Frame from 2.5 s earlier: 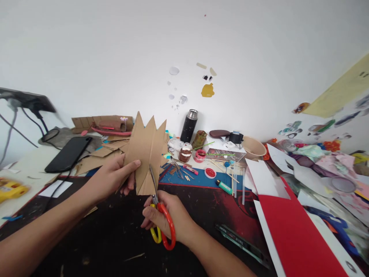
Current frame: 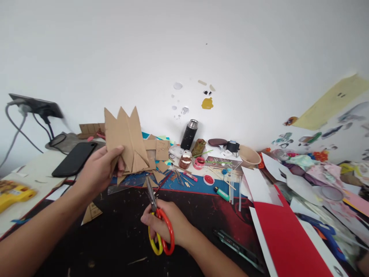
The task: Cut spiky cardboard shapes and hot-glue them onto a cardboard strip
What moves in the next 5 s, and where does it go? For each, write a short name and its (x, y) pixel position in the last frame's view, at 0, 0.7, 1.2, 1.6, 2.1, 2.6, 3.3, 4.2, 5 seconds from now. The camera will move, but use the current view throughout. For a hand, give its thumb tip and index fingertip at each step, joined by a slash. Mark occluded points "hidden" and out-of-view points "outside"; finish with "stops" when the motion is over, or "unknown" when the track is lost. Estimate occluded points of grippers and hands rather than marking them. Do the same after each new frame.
spiky brown cardboard cutout: (125, 142) (136, 148) (141, 155) (133, 153) (140, 163) (137, 166) (137, 167) (136, 166) (128, 161)
scissors with red and yellow handles: (157, 215) (137, 229) stops
left hand: (127, 147)/(120, 160) (137, 154)/(129, 170) (141, 163)/(135, 177) (137, 161)/(130, 177) (152, 178)/(146, 190) (151, 176)/(147, 189) (152, 175)/(147, 187) (151, 175)/(146, 183) (149, 172)/(144, 178)
right hand: (135, 218)/(144, 220) (136, 212)/(137, 217) (155, 178)/(154, 194) (163, 180)/(157, 193) (162, 180)/(158, 190) (161, 181)/(159, 194) (159, 182)/(157, 193) (159, 182)/(156, 193) (159, 182)/(162, 195)

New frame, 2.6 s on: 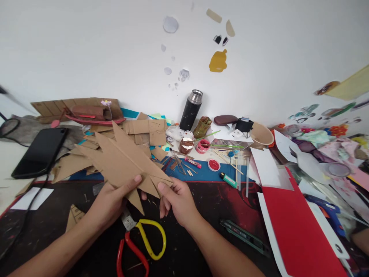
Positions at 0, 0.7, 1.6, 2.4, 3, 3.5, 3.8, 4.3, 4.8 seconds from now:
spiky brown cardboard cutout: (122, 163) (123, 164) (121, 164) (109, 158) (114, 159) (109, 160) (112, 160) (114, 160) (96, 158)
left hand: (143, 176)/(141, 189) (145, 175)/(142, 186) (143, 176)/(140, 182) (140, 171)/(136, 174) (141, 173)/(136, 177) (141, 176)/(138, 184) (142, 174)/(139, 187) (135, 169)/(129, 172) (127, 167)/(121, 166)

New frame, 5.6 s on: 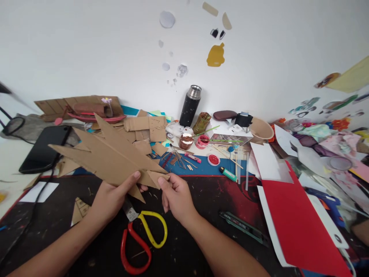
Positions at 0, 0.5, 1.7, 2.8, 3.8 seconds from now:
spiky brown cardboard cutout: (111, 155) (115, 156) (103, 158) (74, 151) (80, 150)
small triangular cardboard offcut: (156, 178) (155, 178) (153, 180) (149, 186) (141, 201)
left hand: (144, 173)/(139, 182) (141, 171)/(139, 180) (141, 177)/(132, 185) (116, 158)/(105, 157) (113, 156)/(104, 153)
right hand: (156, 175)/(159, 187) (155, 175)/(159, 190) (155, 178)/(155, 193) (154, 183)/(156, 198) (142, 195)/(154, 206)

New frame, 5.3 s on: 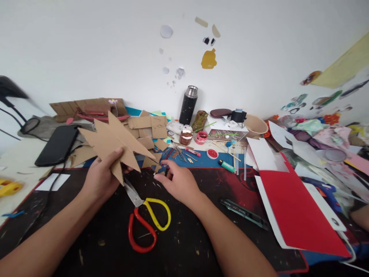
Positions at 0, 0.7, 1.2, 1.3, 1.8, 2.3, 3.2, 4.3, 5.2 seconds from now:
spiky brown cardboard cutout: (114, 144) (108, 140) (106, 141) (107, 141) (108, 141) (106, 142) (106, 141) (107, 141) (103, 140)
scissors with red and yellow handles: (142, 208) (142, 208) (142, 208) (142, 208) (143, 209) (147, 209) (154, 195) (145, 182) (146, 186)
small triangular cardboard offcut: (159, 169) (155, 171) (148, 162) stops
left hand: (128, 150)/(120, 146) (125, 148)/(118, 147) (121, 147)/(117, 148) (121, 146)/(119, 149) (123, 146)/(120, 150) (121, 146)/(121, 150) (118, 145)/(115, 148) (116, 143)/(116, 152) (113, 142)/(112, 153)
right hand: (155, 174)/(159, 164) (155, 181)/(157, 170) (149, 173)/(150, 168) (141, 196)/(145, 188) (143, 236)/(143, 210) (150, 231)/(148, 207) (161, 198)/(150, 190) (148, 173)/(135, 188) (153, 196)/(135, 190)

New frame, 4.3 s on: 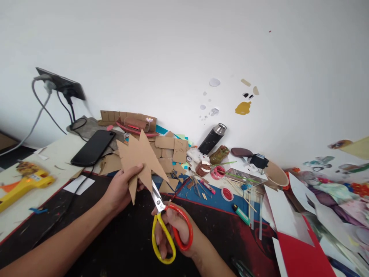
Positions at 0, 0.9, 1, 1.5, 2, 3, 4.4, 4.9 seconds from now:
spiky brown cardboard cutout: (140, 159) (137, 158) (137, 158) (147, 167) (151, 170) (153, 172) (152, 171) (149, 167)
scissors with red and yellow handles: (163, 213) (166, 221) (167, 220) (169, 218) (170, 217) (171, 219) (169, 216) (169, 215)
left hand: (147, 165)/(142, 171) (146, 163)/(139, 171) (146, 163)/(139, 171) (156, 174)/(149, 179) (160, 179)/(152, 185) (163, 183)/(152, 189) (161, 179)/(150, 186) (158, 177)/(148, 181)
right hand: (169, 205)/(147, 213) (175, 239)/(148, 216) (171, 232)/(149, 215) (164, 222)/(152, 213) (163, 219)/(152, 213) (161, 218)/(152, 215) (153, 216)/(150, 214) (152, 217)/(151, 216)

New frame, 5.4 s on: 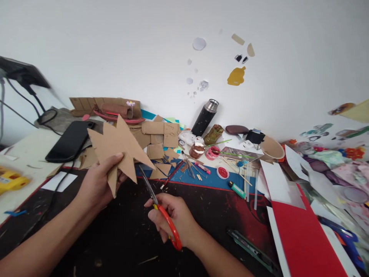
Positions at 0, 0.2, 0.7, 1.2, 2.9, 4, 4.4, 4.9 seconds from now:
spiky brown cardboard cutout: (118, 147) (121, 150) (119, 150) (125, 152) (129, 154) (135, 159) (117, 147) (122, 150)
left hand: (130, 154)/(122, 158) (136, 160)/(127, 164) (139, 161)/(129, 165) (145, 165)/(135, 173) (139, 163)/(130, 171) (145, 166)/(137, 175) (131, 155)/(122, 158) (135, 158)/(125, 164)
right hand: (143, 213)/(145, 209) (144, 211)/(145, 207) (143, 212)/(143, 205) (144, 212)/(142, 202) (144, 212)/(142, 210) (141, 208)/(147, 213) (135, 216)/(142, 221) (144, 225)/(138, 215)

